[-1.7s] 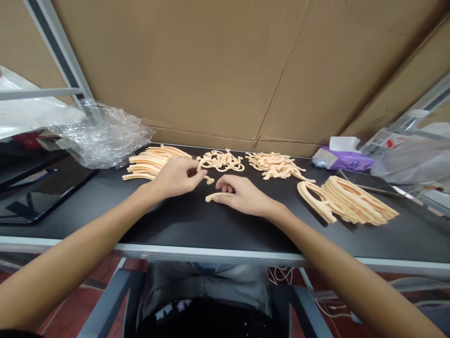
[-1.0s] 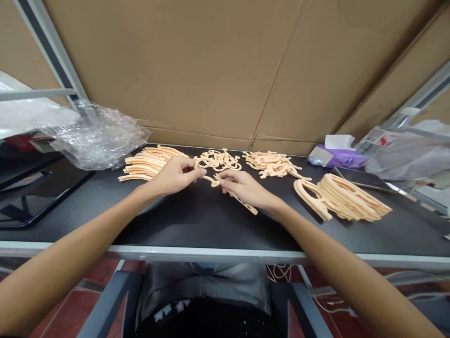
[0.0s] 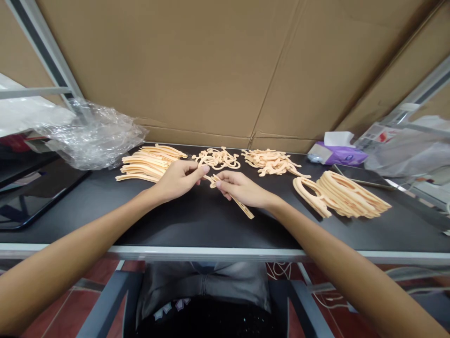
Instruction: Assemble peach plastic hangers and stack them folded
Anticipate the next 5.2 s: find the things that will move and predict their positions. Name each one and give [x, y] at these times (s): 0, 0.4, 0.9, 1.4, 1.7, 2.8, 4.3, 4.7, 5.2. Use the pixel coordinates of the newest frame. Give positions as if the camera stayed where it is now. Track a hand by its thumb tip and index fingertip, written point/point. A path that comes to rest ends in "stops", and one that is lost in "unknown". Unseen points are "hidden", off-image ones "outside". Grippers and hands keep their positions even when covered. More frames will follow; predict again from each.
peach hanger hook: [202, 169] [202, 167] [201, 167] [204, 170] [200, 184] [204, 192] [205, 194] [206, 190] [204, 181]
peach curved hanger arm: [236, 198] [232, 199] [233, 189] [233, 190] [232, 188] [222, 190] [214, 188] [211, 187] [217, 187]
left hand: [209, 171]/[198, 185] [216, 183]/[209, 189] [209, 179]/[207, 183] [212, 184]/[210, 181] [213, 185]/[210, 184] [205, 189]/[213, 192] [196, 186]/[201, 194] [195, 185]/[197, 193] [210, 187]/[209, 189]
right hand: [213, 184]/[218, 188] [211, 180]/[215, 187] [218, 180]/[225, 192] [221, 184]/[224, 194] [225, 186]/[228, 195] [224, 187]/[228, 191] [222, 189]/[220, 190] [220, 189]/[216, 189] [220, 185]/[221, 191]

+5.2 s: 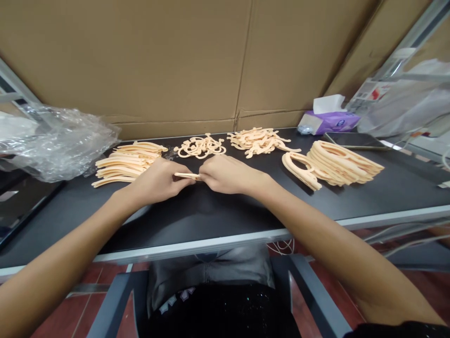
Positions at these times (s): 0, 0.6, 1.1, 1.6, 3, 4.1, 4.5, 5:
peach hanger hook: [185, 175] [166, 129] [191, 138] [207, 153] [236, 205] [208, 161] [207, 161] [204, 160]
peach curved hanger arm: [200, 178] [197, 164] [190, 162] [183, 179] [163, 191] [158, 187] [159, 187] [179, 183]
peach curved hanger arm: hidden hidden hidden hidden [144, 175] [208, 202] [233, 184] [236, 191]
left hand: [191, 180]/[192, 182] [181, 156]/[181, 162] [192, 168]/[196, 164] [200, 176]/[201, 178] [209, 210]/[210, 212] [197, 176]/[200, 178] [199, 178]/[200, 178] [199, 180]/[201, 180]
right hand: [202, 176]/[206, 182] [197, 168]/[196, 170] [191, 169]/[185, 166] [220, 154]/[214, 154] [142, 180]/[141, 179] [209, 203]/[203, 204] [211, 180]/[208, 185] [208, 183]/[209, 189]

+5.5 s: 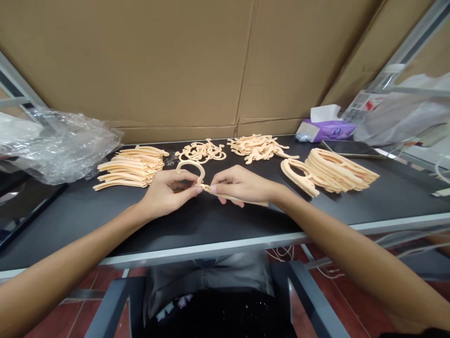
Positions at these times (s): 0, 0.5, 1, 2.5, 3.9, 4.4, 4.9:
peach hanger hook: [197, 166] [199, 176] [206, 173] [204, 169] [201, 162] [197, 165] [197, 171]
peach curved hanger arm: [180, 189] [180, 193] hidden hidden [172, 183] [167, 188] [157, 192]
peach curved hanger arm: [238, 199] [232, 201] [227, 205] [233, 207] [221, 195] stops
peach notched hanger tip: hidden hidden hidden hidden [248, 152] [243, 156] [233, 162]
left hand: [202, 190]/[200, 187] [202, 195]/[202, 197] [204, 200]/[208, 205] [200, 201]/[203, 205] [196, 185]/[198, 188] [193, 187]/[194, 190] [201, 186]/[204, 188]
right hand: [211, 191]/[216, 199] [213, 194]/[226, 206] [213, 200]/[228, 211] [202, 200]/[204, 211] [251, 159]/[244, 163] [244, 158]/[240, 161] [236, 160]/[228, 164]

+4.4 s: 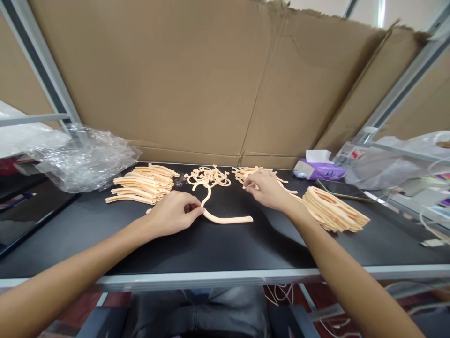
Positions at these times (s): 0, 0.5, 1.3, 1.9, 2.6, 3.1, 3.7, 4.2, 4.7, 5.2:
peach hanger hook: [207, 189] [208, 195] [195, 191] [192, 190] [195, 192] [197, 189] stops
peach curved hanger arm: [177, 207] [170, 211] [168, 212] [159, 219] [164, 214] [164, 214] [162, 218] [162, 218] [163, 216] [163, 214]
peach curved hanger arm: [227, 221] [231, 222] [220, 221] [216, 219] stops
peach notched hanger tip: [248, 185] [239, 190] [238, 188] [248, 215] [248, 220] [248, 219] [246, 220] [243, 219] stops
left hand: [202, 209]/[202, 213] [210, 210]/[212, 212] [238, 223]/[235, 225] [231, 218]/[232, 222] [229, 220]/[233, 226] [229, 221]/[232, 226] [225, 220]/[231, 225] stops
right hand: [249, 187]/[245, 190] [242, 188]/[234, 191] [236, 192]/[230, 194] [243, 212]/[247, 221] [243, 217]/[244, 225] [244, 217]/[245, 223] [243, 215]/[243, 222] [241, 217]/[242, 223] [245, 218]/[247, 228] [247, 217]/[250, 229]

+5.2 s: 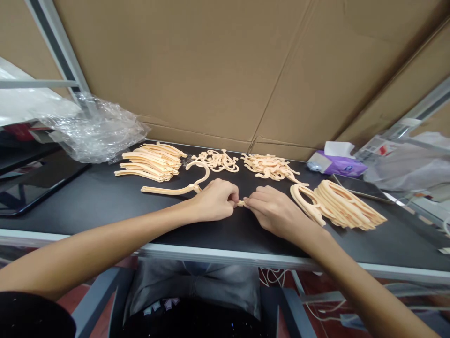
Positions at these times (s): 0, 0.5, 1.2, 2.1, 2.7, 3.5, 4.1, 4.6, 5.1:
peach curved hanger arm: [168, 192] [168, 192] [169, 192] [169, 188] [165, 188] [171, 192] [175, 188] [182, 189] [185, 191]
peach curved hanger arm: [218, 202] [218, 201] [219, 202] [217, 198] [218, 196] [226, 196] [228, 198] [226, 196] [225, 194]
peach notched hanger tip: [245, 204] [246, 203] [246, 203] [246, 200] [247, 198] [257, 199] stops
left hand: [229, 203]/[235, 208] [230, 203]/[235, 207] [229, 201]/[236, 207] [226, 201]/[237, 206] [233, 196]/[239, 199] [238, 198]/[239, 200] [239, 199]/[238, 201] [191, 192]/[187, 192] [195, 192]/[187, 194]
right hand: [252, 202]/[253, 214] [249, 202]/[251, 212] [253, 203]/[255, 215] [248, 201]/[245, 209] [246, 198]/[243, 201] [253, 196]/[251, 202] [247, 202]/[249, 202] [249, 199]/[250, 201] [249, 195]/[251, 198]

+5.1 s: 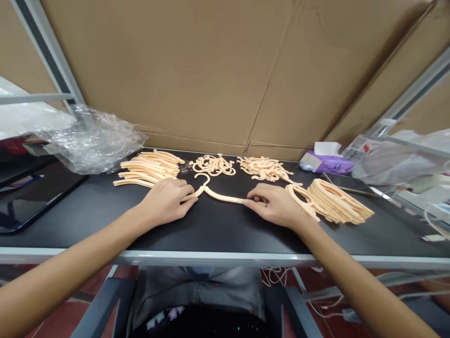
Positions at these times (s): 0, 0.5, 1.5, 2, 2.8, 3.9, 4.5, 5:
peach hanger hook: [205, 176] [205, 176] [204, 178] [204, 177] [204, 177] [208, 175] [220, 177] [218, 176]
peach curved hanger arm: [224, 198] [228, 199] [228, 199] [228, 199] [228, 200] [232, 201] [237, 205] [233, 199]
peach notched hanger tip: hidden [266, 173] [231, 154] [183, 167] [182, 167] [151, 199] [152, 201] [152, 204]
left hand: [196, 197]/[188, 200] [196, 196]/[190, 200] [194, 191]/[191, 191] [183, 171]/[182, 165] [180, 175]/[189, 172] [156, 199]/[158, 205] [155, 202]/[157, 206] [157, 203]/[158, 210]
right hand: [247, 197]/[249, 200] [270, 182]/[261, 178] [241, 152]/[236, 149] [187, 168]/[183, 167] [253, 131]/[242, 143] [167, 202]/[167, 206] [169, 203]/[169, 207] [167, 206]/[167, 210]

